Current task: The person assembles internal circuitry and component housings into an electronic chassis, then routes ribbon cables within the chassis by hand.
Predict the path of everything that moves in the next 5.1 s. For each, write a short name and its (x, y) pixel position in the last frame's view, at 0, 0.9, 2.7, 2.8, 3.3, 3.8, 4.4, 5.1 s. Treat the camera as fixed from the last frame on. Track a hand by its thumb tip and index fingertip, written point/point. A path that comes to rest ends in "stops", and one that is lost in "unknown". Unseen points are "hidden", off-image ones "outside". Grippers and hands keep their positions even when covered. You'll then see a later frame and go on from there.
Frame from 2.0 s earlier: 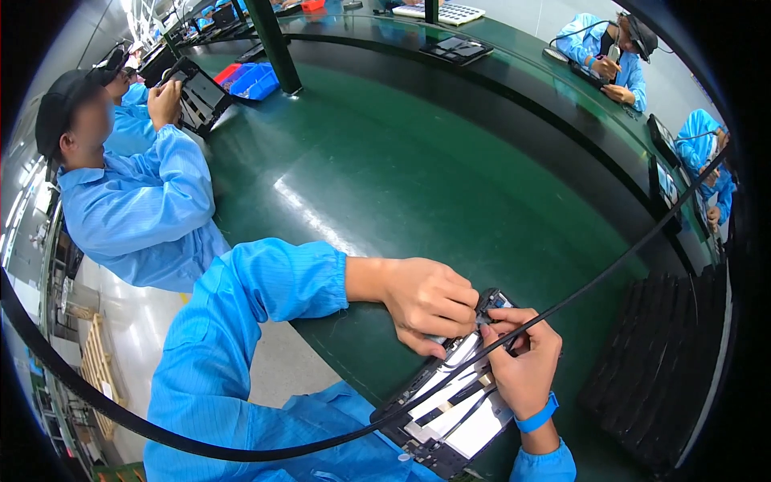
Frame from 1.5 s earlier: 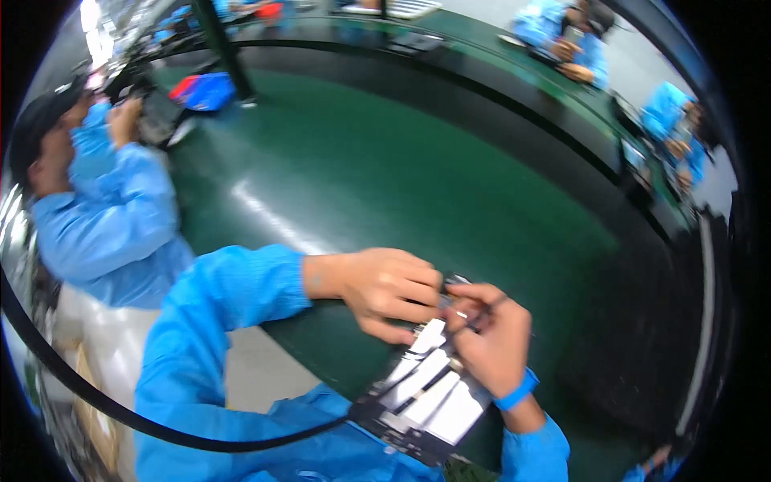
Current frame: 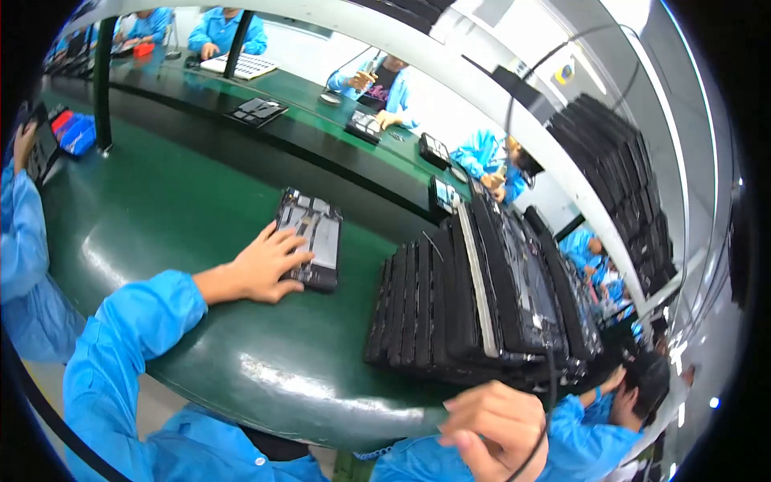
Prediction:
open black tablet chassis with ribbon cables: (306, 239) (294, 184) stops
open black tablet chassis with ribbon cables: (520, 275) (520, 275) (532, 278) (535, 277) (543, 277) (550, 278) (400, 304) (346, 348)
left hand: (296, 290)/(310, 256) (343, 345)/(349, 343) (504, 305)/(523, 263) (506, 299)/(518, 256) (537, 311)/(538, 287) (540, 303)/(541, 276) (386, 241)/(372, 199) (331, 304)/(331, 291)
right hand: (444, 434)/(443, 431) (454, 362)/(460, 335) (539, 321)/(552, 301) (544, 321)/(556, 302) (536, 320)/(561, 300) (550, 319)/(572, 301) (377, 384)/(367, 356) (302, 406)/(299, 382)

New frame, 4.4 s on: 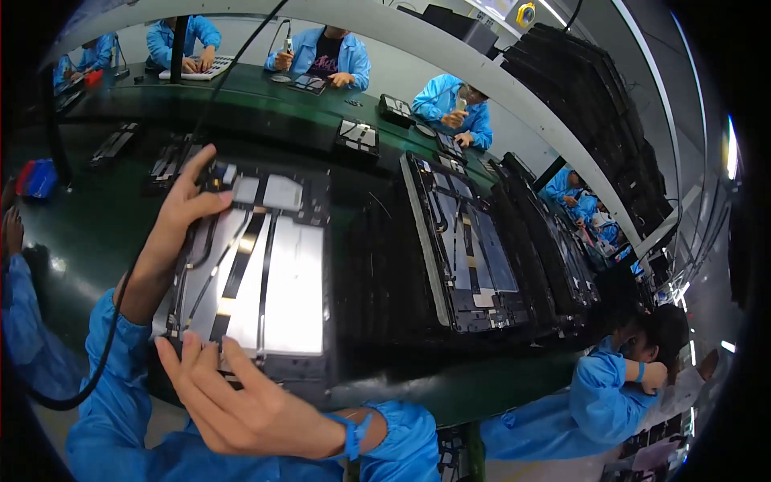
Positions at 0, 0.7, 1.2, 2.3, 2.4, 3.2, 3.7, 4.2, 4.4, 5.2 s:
open black tablet chassis with ribbon cables: (255, 277) (252, 340) (254, 348) (263, 369) (262, 369) (264, 370) (261, 371) (255, 369) (255, 368) (261, 370)
left hand: (227, 197)/(231, 157) (233, 289)/(234, 274) (233, 293)/(237, 272) (239, 324)/(260, 279) (240, 325)/(261, 279) (238, 328)/(265, 287) (231, 320)/(243, 301) (234, 333)/(236, 324) (237, 340)/(238, 323) (252, 349)/(259, 337)
right hand: (201, 381)/(178, 341) (212, 405)/(206, 379) (210, 410)/(209, 374) (283, 312)/(277, 305) (284, 311)/(278, 305) (279, 320)/(276, 294) (281, 331)/(277, 300) (281, 333)/(275, 299) (281, 334)/(275, 297) (304, 340)/(300, 310)

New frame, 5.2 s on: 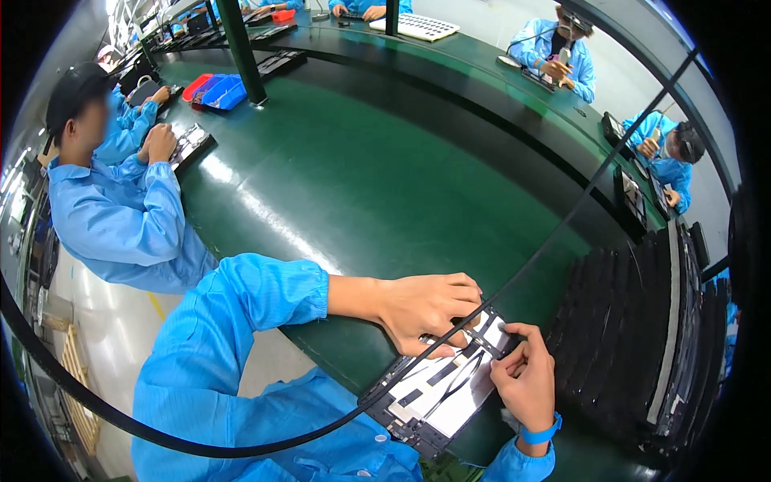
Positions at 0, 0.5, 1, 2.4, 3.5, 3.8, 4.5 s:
open black tablet chassis with ribbon cables: (441, 376) (438, 368) (437, 368) (426, 368) stops
left hand: (445, 353)/(459, 344) (434, 381)/(445, 366) (432, 375)/(446, 365) (446, 393)/(456, 378) (444, 383)/(459, 369) (446, 385)/(456, 370) (410, 373)/(434, 346)
right hand: (498, 362)/(510, 330) (493, 362)/(508, 332) (492, 369)/(509, 339) (489, 351)/(513, 331) (495, 342)/(515, 309) (486, 357)/(506, 313) (490, 357)/(510, 319)

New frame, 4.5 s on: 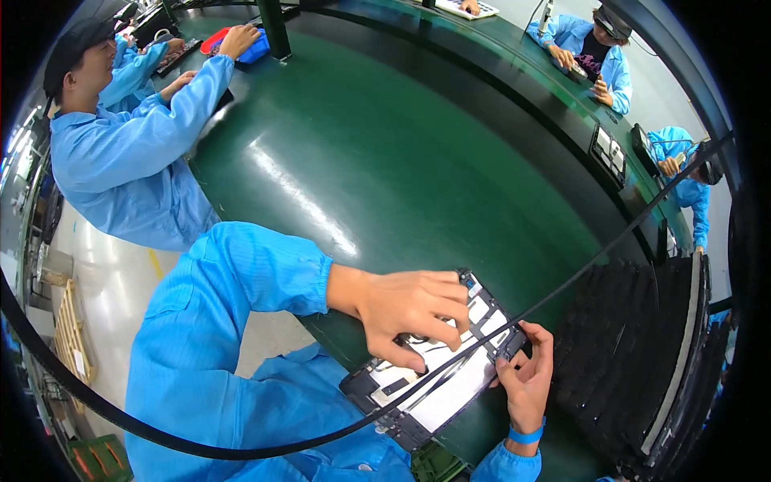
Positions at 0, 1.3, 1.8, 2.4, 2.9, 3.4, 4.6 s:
open black tablet chassis with ribbon cables: (436, 361) (431, 356) (428, 355) (430, 352) (430, 350) (424, 354) (424, 343)
left hand: (421, 370)/(448, 343) (347, 387)/(361, 347) (344, 390)/(357, 348) (357, 381)/(369, 337) (377, 365)/(377, 326) (381, 357)/(377, 322) (343, 323)/(374, 293)
right hand: (498, 360)/(524, 323) (415, 359)/(416, 349) (425, 361)/(424, 351) (439, 340)/(436, 325) (439, 332)/(440, 323) (435, 316)/(441, 315) (422, 291)/(431, 289)

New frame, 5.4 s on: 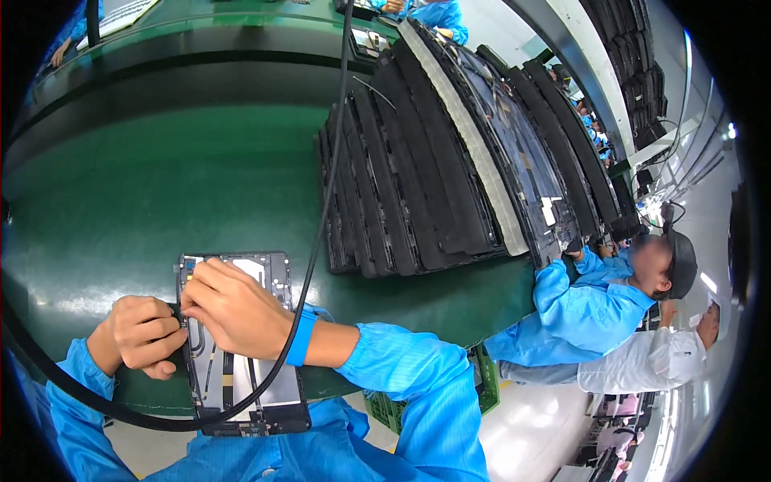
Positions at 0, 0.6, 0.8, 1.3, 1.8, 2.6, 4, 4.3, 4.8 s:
open black tablet chassis with ribbon cables: (243, 345) (112, 376) (115, 377) (110, 377) (115, 376) (128, 384) (129, 379) (166, 260) (140, 97)
open black tablet chassis with ribbon cables: (496, 142) (496, 142) (496, 142) (496, 142) (496, 142) (496, 142) (496, 142) (496, 142) (484, 131)
left hand: (177, 366)/(176, 333) (195, 354)/(190, 333) (197, 367)/(189, 337) (205, 378)/(181, 350) (210, 379)/(184, 349) (208, 349)/(186, 320) (257, 453)/(272, 431) (226, 341)/(243, 328) (189, 174)/(199, 159)
right hand: (192, 312)/(194, 307) (216, 301)/(214, 299) (220, 302)/(216, 298) (225, 301)/(219, 296) (225, 302)/(220, 296) (218, 288)/(219, 280) (223, 249)/(215, 233) (262, 311)/(249, 283) (495, 252)/(520, 184)

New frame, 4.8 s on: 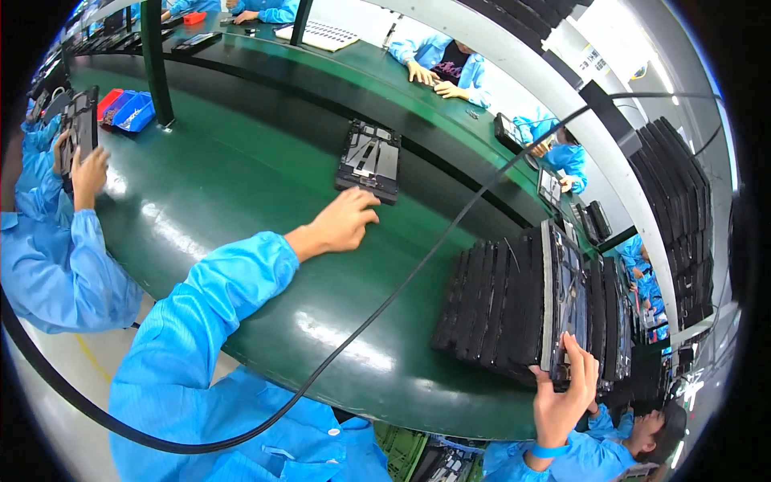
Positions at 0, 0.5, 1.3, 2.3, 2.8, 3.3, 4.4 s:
open black tablet chassis with ribbon cables: (370, 160) (350, 156) stops
open black tablet chassis with ribbon cables: (564, 301) (581, 284) (365, 344) (375, 347) (377, 344) (380, 342) (382, 338)
left hand: (360, 226)/(374, 221) (380, 291)/(394, 287) (358, 278)/(369, 270) (351, 311)/(390, 268) (357, 304)/(396, 269) (354, 309)/(366, 304) (365, 320)/(370, 303)
right hand: (540, 372)/(570, 337) (564, 355)/(580, 340) (354, 345)/(353, 328) (377, 295)/(383, 295) (381, 305)/(388, 305) (388, 310)/(396, 309) (405, 312)/(410, 311)

